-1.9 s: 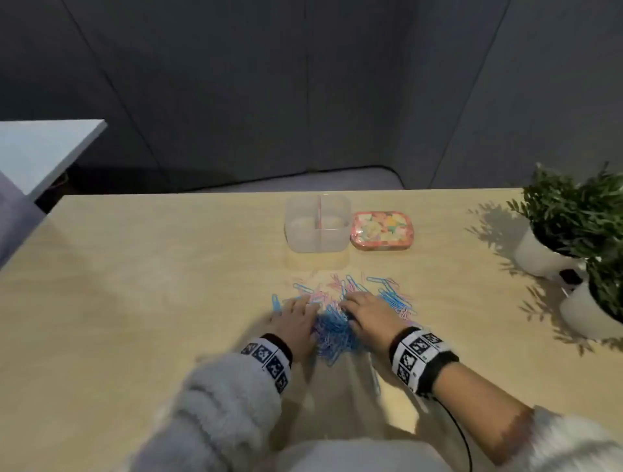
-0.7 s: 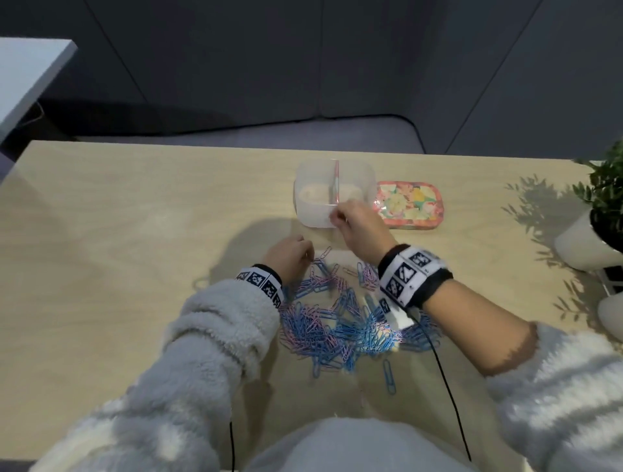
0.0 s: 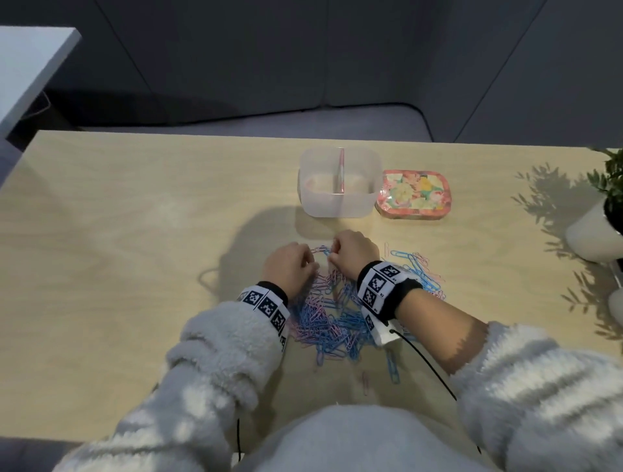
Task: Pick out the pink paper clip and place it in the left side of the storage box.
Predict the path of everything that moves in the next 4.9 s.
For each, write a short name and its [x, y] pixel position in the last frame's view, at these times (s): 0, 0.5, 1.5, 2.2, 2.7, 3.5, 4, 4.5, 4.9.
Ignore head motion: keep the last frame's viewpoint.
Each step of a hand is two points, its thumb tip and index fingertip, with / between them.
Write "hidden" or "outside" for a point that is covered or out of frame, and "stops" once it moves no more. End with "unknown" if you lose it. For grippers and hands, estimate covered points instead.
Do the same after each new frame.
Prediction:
pink paper clip: hidden hidden [350, 266] [330, 170] hidden hidden hidden hidden hidden
pink paper clip: hidden hidden [330, 263] [310, 229] [327, 180] hidden hidden hidden hidden
left hand: [318, 262]/[310, 263] [318, 251]/[317, 250] [325, 261]/[326, 260] [311, 216]/[313, 214] [322, 178]/[330, 178] [320, 256]/[321, 254] [341, 277]/[338, 273] [329, 264]/[329, 260] [345, 274]/[330, 284]
right hand: [333, 256]/[334, 258] [381, 243]/[377, 247] [357, 269]/[352, 269] [340, 165]/[330, 169] [368, 246]/[359, 244] [369, 270]/[356, 262] [372, 268]/[362, 271] [367, 273]/[376, 285] [374, 278]/[383, 287]

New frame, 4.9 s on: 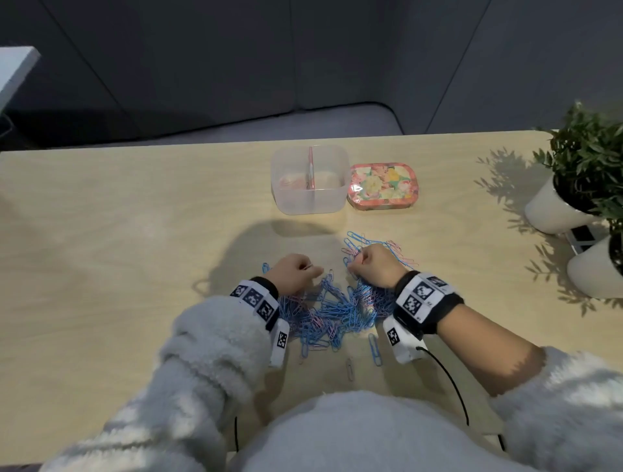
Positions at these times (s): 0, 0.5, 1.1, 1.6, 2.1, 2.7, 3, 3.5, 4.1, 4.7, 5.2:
small bunch of pink paper clips: hidden hidden hidden hidden hidden hidden [289, 270] [296, 277] [325, 257] [297, 173] hidden
blue paper clip: hidden hidden hidden hidden [267, 275] [265, 266] stops
left hand: [322, 267]/[309, 278] [312, 282]/[311, 283] [292, 182]/[292, 185] [292, 171]/[297, 161] [259, 261]/[262, 257] [255, 270]/[256, 269] [273, 273]/[278, 267] [274, 278]/[276, 277] [283, 206]/[285, 206] [268, 207]/[276, 206] [265, 316]/[267, 301]
right hand: [352, 268]/[360, 276] [345, 256]/[343, 259] [322, 281]/[336, 277] [326, 247]/[332, 251] [297, 167]/[286, 163] [329, 257]/[323, 259] [299, 270]/[300, 271] [300, 278]/[301, 276] [327, 263]/[325, 262] [304, 173]/[301, 175] [288, 321]/[277, 310]

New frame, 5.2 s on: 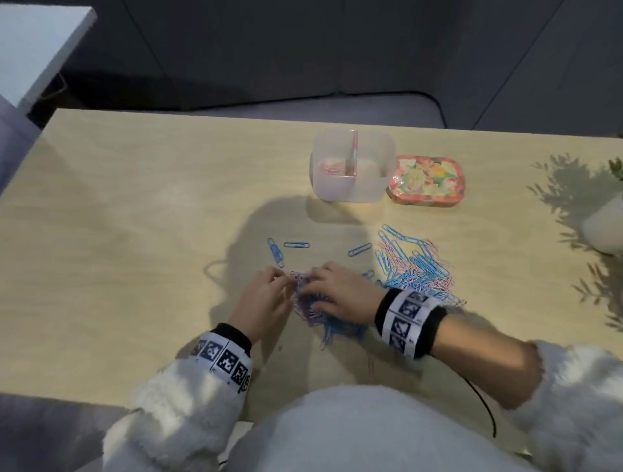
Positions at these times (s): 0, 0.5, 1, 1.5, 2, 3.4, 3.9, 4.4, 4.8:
small bunch of pink paper clips: hidden [311, 303] [311, 303] [306, 299] [314, 293] [341, 154] hidden hidden hidden
left hand: [292, 298]/[295, 284] [299, 290]/[298, 276] [304, 285]/[306, 284] [301, 296]/[300, 283] [308, 296]/[306, 281] [309, 268]/[310, 266] [332, 157]/[333, 159] [328, 175]/[331, 171] [330, 260]/[331, 261]
right hand: [313, 306]/[303, 294] [351, 265]/[341, 262] [337, 257]/[331, 254] [307, 307]/[309, 287] [313, 279]/[317, 273] [346, 155]/[343, 160] [364, 160]/[357, 169] [363, 306]/[355, 305] [400, 303]/[392, 305]

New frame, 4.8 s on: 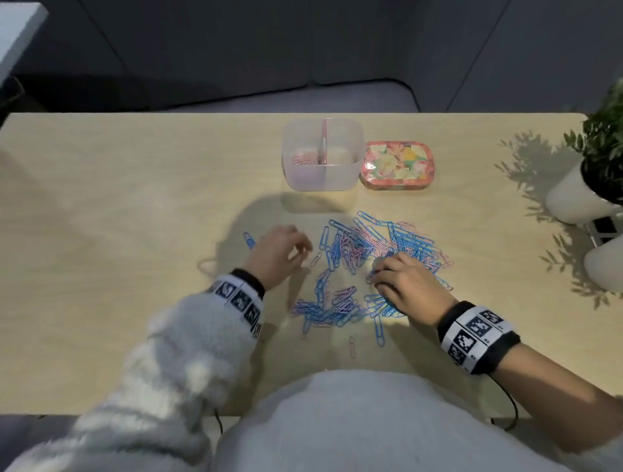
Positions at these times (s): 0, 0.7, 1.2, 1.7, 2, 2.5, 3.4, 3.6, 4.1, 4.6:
left hand: [306, 250]/[308, 250] [295, 270]/[292, 276] [289, 294]/[289, 293] [281, 285]/[283, 282] [292, 292]/[292, 288] [314, 290]/[312, 290] [280, 319]/[269, 314] [311, 313]/[303, 302] [346, 288]/[340, 280] [299, 277]/[300, 274]
right hand: [377, 286]/[371, 289] [329, 275]/[328, 273] [349, 263]/[345, 267] [364, 256]/[357, 256] [345, 266]/[340, 269] [337, 299]/[338, 290] [342, 318]/[340, 311] [347, 312]/[349, 308] [369, 292]/[366, 293] [332, 272]/[322, 269]

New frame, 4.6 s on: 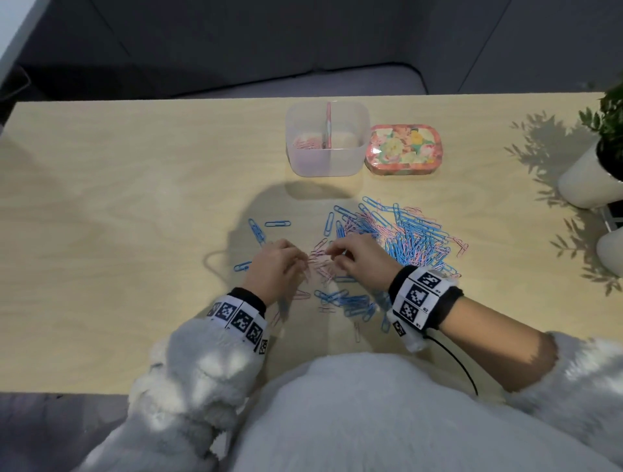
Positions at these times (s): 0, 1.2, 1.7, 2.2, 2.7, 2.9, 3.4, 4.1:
bunch of pink paper clips: [319, 259] [305, 264] [305, 264] [305, 264] [306, 267] [309, 265] [304, 258] [312, 242]
left hand: [303, 262]/[305, 259] [278, 293]/[271, 290] [269, 298]/[268, 299] [298, 271]/[294, 260] [305, 281]/[291, 248] [311, 275]/[298, 253] [301, 272]/[297, 249] [297, 255]/[295, 253]
right hand: [337, 257]/[326, 254] [322, 289]/[321, 287] [332, 324]/[334, 320] [362, 340]/[367, 345] [326, 264]/[323, 262] [329, 263]/[326, 259] [310, 268]/[308, 249] [319, 240]/[319, 239]

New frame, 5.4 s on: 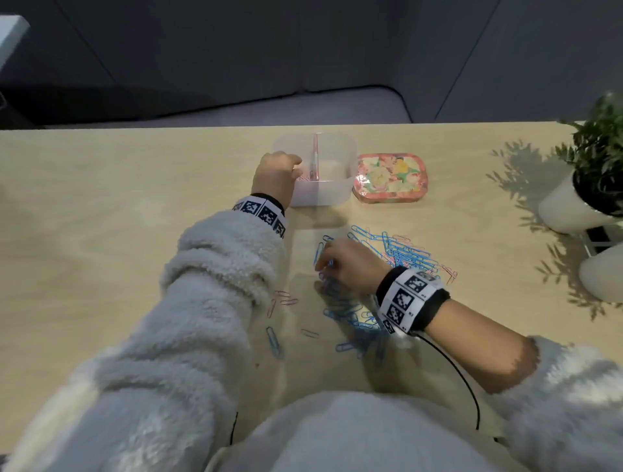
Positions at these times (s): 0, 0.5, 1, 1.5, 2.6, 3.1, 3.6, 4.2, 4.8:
pink paper clip: [310, 333] [310, 333] [304, 327] [348, 255] hidden hidden hidden hidden hidden
small bunch of pink paper clips: [284, 298] [284, 298] [284, 298] [285, 296] [291, 246] [309, 172] hidden hidden hidden
left hand: [296, 168]/[295, 163] [281, 303]/[266, 302] [270, 284]/[273, 279] [281, 279]/[279, 281] [288, 247]/[290, 247] [300, 168]/[308, 171] [316, 266]/[315, 263] [327, 265]/[321, 261] [309, 270]/[304, 268]
right hand: [329, 268]/[317, 269] [318, 298]/[312, 296] [316, 332]/[308, 325] [347, 254]/[352, 261] [298, 152]/[288, 162] [357, 202]/[346, 203] [350, 282]/[340, 284] [340, 259]/[341, 256] [382, 247]/[371, 253]

